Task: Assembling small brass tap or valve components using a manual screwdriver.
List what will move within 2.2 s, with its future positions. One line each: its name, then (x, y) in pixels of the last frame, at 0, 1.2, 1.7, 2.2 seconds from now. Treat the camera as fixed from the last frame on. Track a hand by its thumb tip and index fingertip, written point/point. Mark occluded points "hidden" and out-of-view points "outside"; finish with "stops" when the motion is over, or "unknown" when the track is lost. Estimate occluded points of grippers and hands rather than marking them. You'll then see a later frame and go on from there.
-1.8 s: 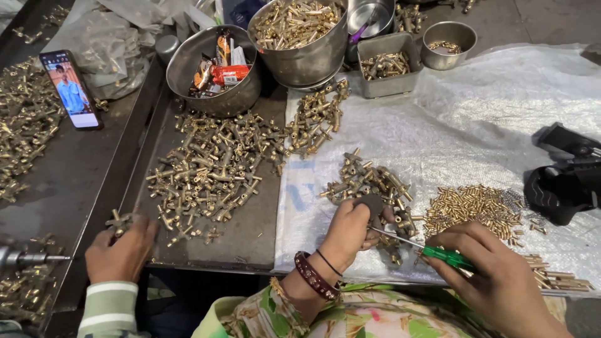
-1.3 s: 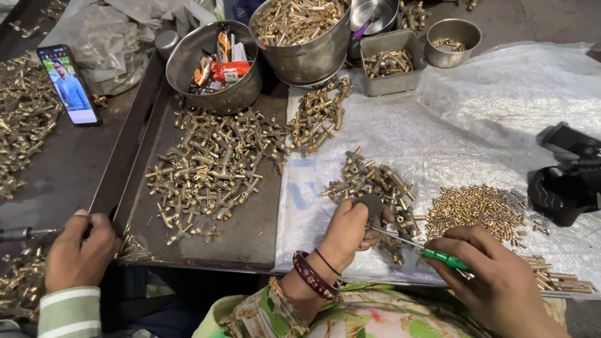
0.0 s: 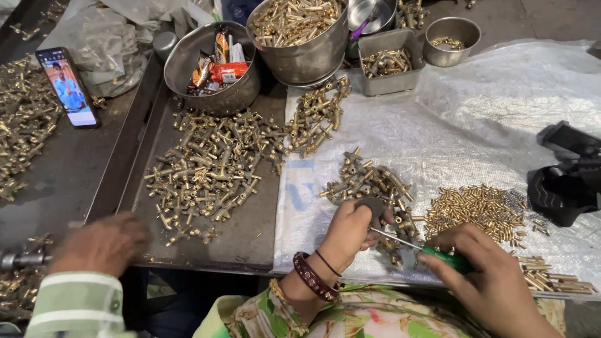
dark round gripping pad: (371, 207) (369, 202) (264, 148) (274, 163)
brass valve body: (370, 227) (371, 224) (322, 215) (322, 215)
left hand: (373, 209)/(388, 222) (371, 207)/(387, 217) (265, 159)/(272, 146) (266, 176)/(265, 154)

